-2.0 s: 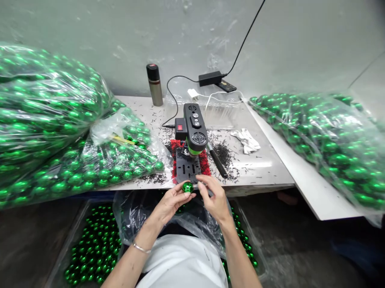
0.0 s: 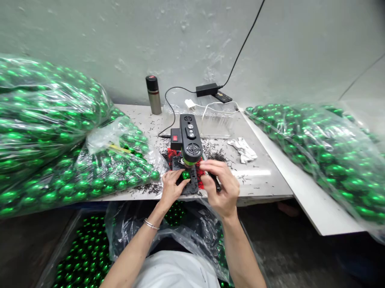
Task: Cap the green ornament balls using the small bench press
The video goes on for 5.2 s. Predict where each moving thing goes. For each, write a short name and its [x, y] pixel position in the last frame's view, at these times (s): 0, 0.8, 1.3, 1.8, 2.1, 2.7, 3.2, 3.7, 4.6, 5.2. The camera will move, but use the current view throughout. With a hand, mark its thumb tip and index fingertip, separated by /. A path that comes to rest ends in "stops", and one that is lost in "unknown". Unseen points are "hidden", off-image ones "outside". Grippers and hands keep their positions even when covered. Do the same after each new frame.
bench press lever with black grip: [215, 181] [204, 195] [210, 192] [211, 187] [210, 189] [210, 189] [210, 190] [209, 191] [203, 193] [211, 189]
green ornament ball: [186, 175] [183, 175] [182, 176] [173, 232] hidden hidden hidden hidden hidden hidden
green ornament ball: hidden hidden hidden hidden [138, 155] [171, 175] [182, 174] [184, 174] [183, 174] [171, 225]
left hand: [189, 179]/[187, 171] [188, 179]/[186, 171] [189, 178]/[186, 170] [146, 160]/[149, 156] [145, 157]/[144, 155] [176, 172]/[172, 168] [186, 178]/[184, 169] [188, 177]/[185, 170] [189, 177]/[186, 170] [160, 172]/[161, 165]
right hand: [203, 177]/[199, 170] [201, 185]/[196, 189] [205, 178]/[200, 188] [205, 173]/[198, 184] [205, 174]/[198, 184] [203, 174]/[197, 184] [203, 176]/[197, 185] [203, 176]/[197, 185] [199, 184]/[195, 190] [206, 172]/[198, 183]

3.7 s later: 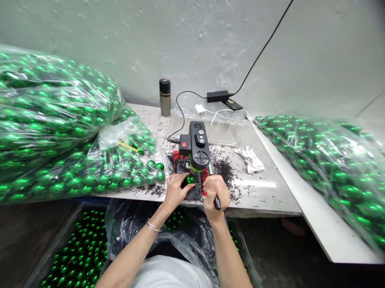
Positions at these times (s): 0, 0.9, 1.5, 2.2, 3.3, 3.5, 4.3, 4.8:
bench press lever with black grip: [216, 200] [207, 201] [217, 199] [216, 200] [222, 196] [220, 197] [204, 200] [220, 196]
green ornament ball: [190, 179] [190, 179] [175, 231] hidden hidden hidden hidden hidden
green ornament ball: [160, 166] [160, 166] [166, 170] [173, 174] [188, 178] [190, 180] [190, 180] [188, 198]
left hand: [193, 182]/[190, 175] [194, 183]/[191, 175] [166, 174]/[167, 167] [173, 173]/[174, 167] [189, 182]/[188, 175] [191, 183]/[189, 175] [191, 183]/[190, 175] [192, 204]/[190, 189]
right hand: [211, 183]/[204, 193] [205, 192]/[200, 196] [214, 180]/[205, 190] [212, 183]/[205, 194] [215, 175]/[209, 188] [213, 179]/[207, 189] [204, 192]/[198, 195] [214, 178]/[207, 188]

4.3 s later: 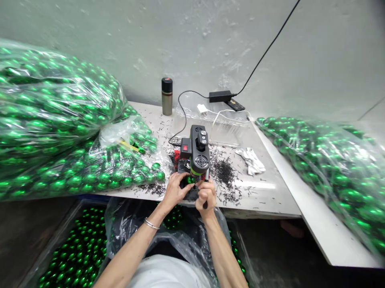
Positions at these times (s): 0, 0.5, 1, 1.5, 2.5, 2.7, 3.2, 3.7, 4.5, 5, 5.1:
bench press lever with black grip: [205, 201] [222, 198] [217, 200] [224, 197] [215, 203] [210, 204] [206, 202] [221, 199] [217, 199] stops
green ornament ball: [191, 180] [189, 198] hidden hidden hidden hidden hidden hidden hidden hidden hidden
green ornament ball: [156, 167] [156, 167] [157, 166] [171, 170] [191, 180] [191, 179] [191, 181] [188, 213] hidden hidden hidden
green ornament ball: hidden hidden hidden hidden hidden hidden hidden hidden [157, 145] [167, 170] [173, 176]
left hand: [192, 183]/[190, 176] [193, 204]/[191, 189] [161, 170]/[159, 167] [171, 167]/[174, 164] [193, 183]/[192, 175] [193, 183]/[192, 175] [193, 183]/[192, 175] [189, 208]/[186, 188] [159, 149]/[156, 143] [165, 168]/[168, 168] [173, 174]/[172, 173]
right hand: [205, 193]/[199, 196] [216, 179]/[209, 190] [214, 184]/[205, 192] [218, 177]/[209, 190] [211, 187]/[204, 195] [208, 192]/[201, 197] [205, 193]/[199, 197] [217, 179]/[209, 190] [213, 182]/[205, 190] [213, 184]/[205, 195] [213, 184]/[205, 195]

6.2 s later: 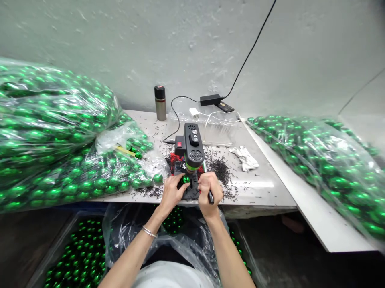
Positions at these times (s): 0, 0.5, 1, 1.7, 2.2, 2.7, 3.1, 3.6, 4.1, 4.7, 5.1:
bench press lever with black grip: [210, 194] [206, 198] [206, 198] [212, 194] [211, 195] [210, 196] [211, 196] [213, 193] [217, 187] [212, 194] [212, 195]
green ornament ball: hidden hidden hidden hidden [150, 156] [174, 175] [166, 180] [171, 181] [184, 178] [187, 180] [187, 180]
left hand: [188, 183]/[186, 175] [190, 183]/[189, 175] [190, 183]/[188, 176] [148, 165]/[152, 161] [154, 157]/[152, 153] [173, 175]/[173, 169] [175, 180]/[171, 175] [172, 179]/[171, 171] [188, 181]/[186, 174] [191, 184]/[189, 174] [191, 184]/[190, 175]
right hand: [205, 180]/[199, 190] [203, 187]/[197, 193] [205, 186]/[199, 194] [207, 178]/[203, 190] [205, 180]/[201, 191] [205, 180]/[201, 190] [205, 180]/[201, 191] [207, 177]/[202, 189] [208, 170]/[206, 184] [206, 179]/[201, 190] [206, 179]/[201, 190]

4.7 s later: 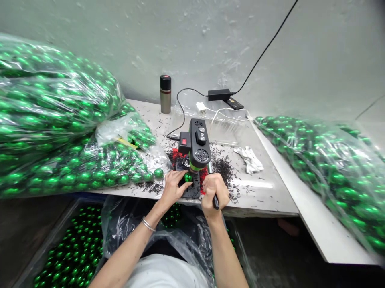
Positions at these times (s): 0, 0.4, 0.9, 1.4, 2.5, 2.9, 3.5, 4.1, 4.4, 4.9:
bench press lever with black grip: [215, 198] [215, 199] [208, 201] [204, 199] [214, 198] [213, 198] [214, 198] [214, 197] [213, 199] [208, 200]
green ornament ball: [158, 174] [158, 174] [158, 174] [158, 174] [158, 174] [162, 169] [164, 171] [183, 174] [188, 177] [189, 178]
left hand: [192, 182]/[191, 172] [192, 183]/[192, 173] [192, 183]/[191, 173] [192, 183]/[191, 174] [155, 164]/[159, 162] [168, 170]/[165, 163] [170, 174]/[168, 163] [185, 177]/[184, 170] [190, 180]/[189, 171] [191, 181]/[190, 172]
right hand: [210, 181]/[203, 192] [210, 182]/[204, 193] [207, 190]/[200, 195] [203, 190]/[198, 194] [211, 181]/[203, 190] [210, 182]/[202, 191] [210, 182]/[202, 191] [209, 183]/[202, 191] [209, 182]/[202, 192] [206, 189]/[200, 195]

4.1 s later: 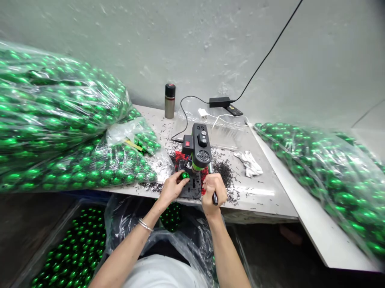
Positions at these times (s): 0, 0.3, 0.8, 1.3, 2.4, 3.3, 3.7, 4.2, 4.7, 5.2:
bench press lever with black grip: [214, 195] [214, 196] [209, 199] [209, 200] [214, 197] [216, 197] [216, 196] [210, 199] [208, 200] [221, 191]
green ornament ball: hidden hidden hidden hidden hidden [183, 173] [189, 178] [191, 179] [191, 180] [187, 187]
left hand: [187, 178]/[186, 172] [191, 181]/[191, 173] [192, 182]/[192, 174] [193, 183]/[192, 174] [152, 154]/[154, 150] [183, 171]/[183, 166] [190, 181]/[190, 174] [192, 182]/[191, 175] [192, 182]/[191, 175] [190, 193]/[189, 180]
right hand: [210, 181]/[203, 190] [210, 181]/[203, 190] [207, 188]/[201, 194] [207, 191]/[200, 194] [210, 183]/[204, 191] [211, 180]/[205, 190] [212, 180]/[205, 190] [207, 188]/[201, 194] [207, 190]/[200, 193] [215, 175]/[209, 187]

